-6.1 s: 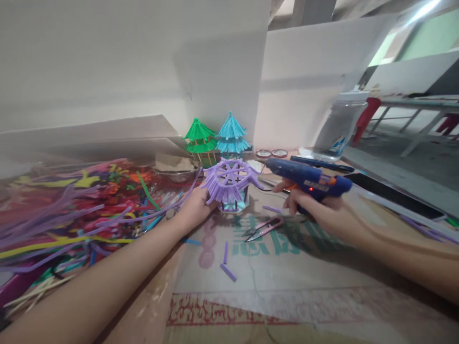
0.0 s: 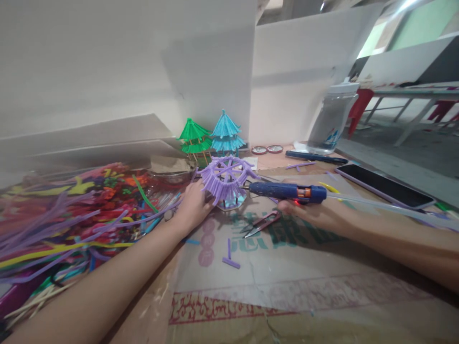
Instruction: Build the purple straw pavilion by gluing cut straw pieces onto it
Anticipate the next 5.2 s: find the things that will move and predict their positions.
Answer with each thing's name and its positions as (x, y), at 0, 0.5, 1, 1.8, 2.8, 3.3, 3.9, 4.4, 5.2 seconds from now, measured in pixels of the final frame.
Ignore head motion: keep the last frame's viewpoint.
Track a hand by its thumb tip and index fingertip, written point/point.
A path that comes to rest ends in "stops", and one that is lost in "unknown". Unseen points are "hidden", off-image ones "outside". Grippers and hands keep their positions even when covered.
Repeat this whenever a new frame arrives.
blue hot glue gun: (293, 192) (296, 191) (297, 193) (297, 140) (266, 153) stops
short purple straw piece: (272, 198) (272, 198) (272, 198) (272, 198) (272, 198) (264, 188) (249, 192) (248, 193) (246, 195)
left hand: (218, 197)/(220, 184) (218, 197)/(219, 188) (217, 195)/(215, 193) (216, 197)/(210, 199) (218, 197)/(213, 197) (218, 197)/(220, 186) stops
right hand: (273, 200)/(276, 200) (277, 201)/(282, 201) (279, 201)/(291, 204) (285, 149)/(281, 155) (276, 188)/(279, 187) (268, 194)/(266, 195) (251, 195)/(259, 203) (248, 197)/(257, 203) (245, 199)/(254, 207)

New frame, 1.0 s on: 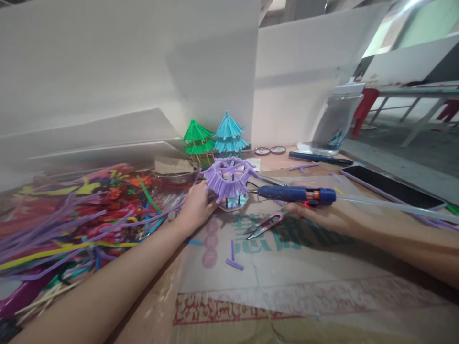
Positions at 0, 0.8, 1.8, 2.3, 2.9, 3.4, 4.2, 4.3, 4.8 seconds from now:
blue hot glue gun: (301, 195) (301, 141) (269, 154) stops
short purple straw piece: (275, 199) (275, 199) (275, 199) (268, 189) (253, 194) (252, 194) stops
right hand: (283, 203)/(295, 206) (288, 150)/(285, 156) (280, 190)/(283, 188) (271, 196)/(270, 196) (255, 196)/(262, 204) (252, 198)/(260, 205) (249, 201)/(258, 208) (251, 199)/(259, 208) (253, 202)/(256, 216)

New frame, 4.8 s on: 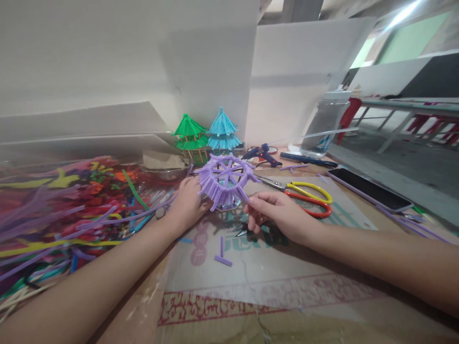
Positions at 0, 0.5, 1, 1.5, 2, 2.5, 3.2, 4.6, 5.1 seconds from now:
left hand: (209, 198)/(214, 189) (210, 197)/(215, 188) (210, 198)/(214, 189) (210, 197)/(215, 187) (217, 198)/(216, 183) (217, 200)/(216, 190) (215, 198)/(213, 189) (211, 194)/(214, 190) (219, 198)/(220, 190)
right hand: (245, 199)/(247, 214) (243, 200)/(248, 213) (242, 199)/(249, 211) (244, 195)/(249, 212) (249, 203)/(248, 193) (252, 200)/(248, 203) (250, 211)/(254, 207) (246, 201)/(239, 198) (245, 208)/(238, 206)

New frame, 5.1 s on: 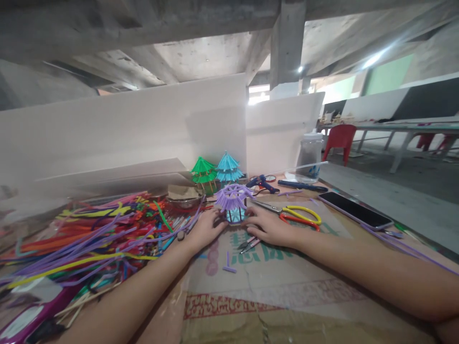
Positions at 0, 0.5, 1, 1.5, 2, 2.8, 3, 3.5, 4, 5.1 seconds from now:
left hand: (226, 222)/(227, 215) (227, 221)/(227, 221) (224, 219)/(224, 221) (227, 218)/(224, 224) (225, 218)/(226, 220) (226, 220)/(225, 218) (224, 219)/(223, 219) (225, 224)/(225, 221) (222, 218)/(222, 219) (219, 217)/(220, 216)
right hand: (248, 229)/(242, 228) (250, 222)/(248, 215) (248, 222)/(243, 219) (250, 216)/(246, 219) (252, 218)/(251, 224) (251, 217)/(250, 220) (250, 220)/(250, 224) (249, 222)/(244, 221) (247, 226)/(240, 221) (247, 226)/(239, 223)

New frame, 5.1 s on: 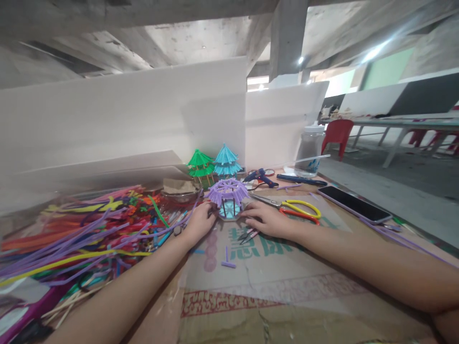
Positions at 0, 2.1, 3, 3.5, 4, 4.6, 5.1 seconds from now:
long purple straw: hidden (184, 145) (265, 193) (267, 173) (268, 170) (291, 175) (280, 177)
short purple straw piece: (227, 254) (227, 254) (227, 254) (227, 254) (227, 254) (227, 254) (238, 246)
left hand: (217, 211)/(218, 210) (177, 178)/(177, 181) (249, 218)/(238, 229) (229, 201)/(216, 216) (223, 199)/(210, 212) (250, 226)/(242, 239) (226, 248)/(222, 253)

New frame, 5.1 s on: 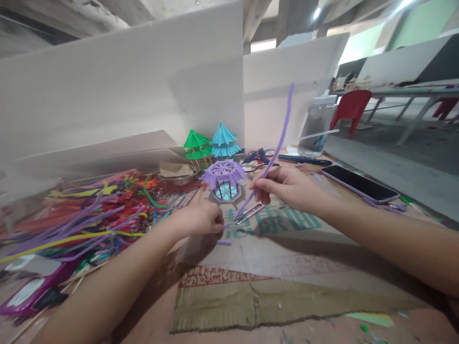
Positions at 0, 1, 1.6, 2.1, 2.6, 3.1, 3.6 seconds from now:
long purple straw: (277, 155) (285, 174) (302, 180) (307, 172) (301, 175) (317, 164) (299, 154)
short purple straw piece: (233, 226) (253, 211) (254, 207) (252, 209) (252, 209) (250, 206) (251, 204)
left hand: (222, 228)/(219, 232) (263, 215)/(259, 215) (260, 219)/(263, 220) (257, 220)/(260, 222) (254, 214)/(256, 225) (254, 211)/(257, 222) (254, 209)/(256, 220)
right hand: (250, 184)/(252, 191) (258, 206)/(257, 208) (255, 210)/(256, 211) (253, 213)/(254, 214) (256, 203)/(257, 208) (270, 170)/(276, 179) (259, 195)/(262, 201)

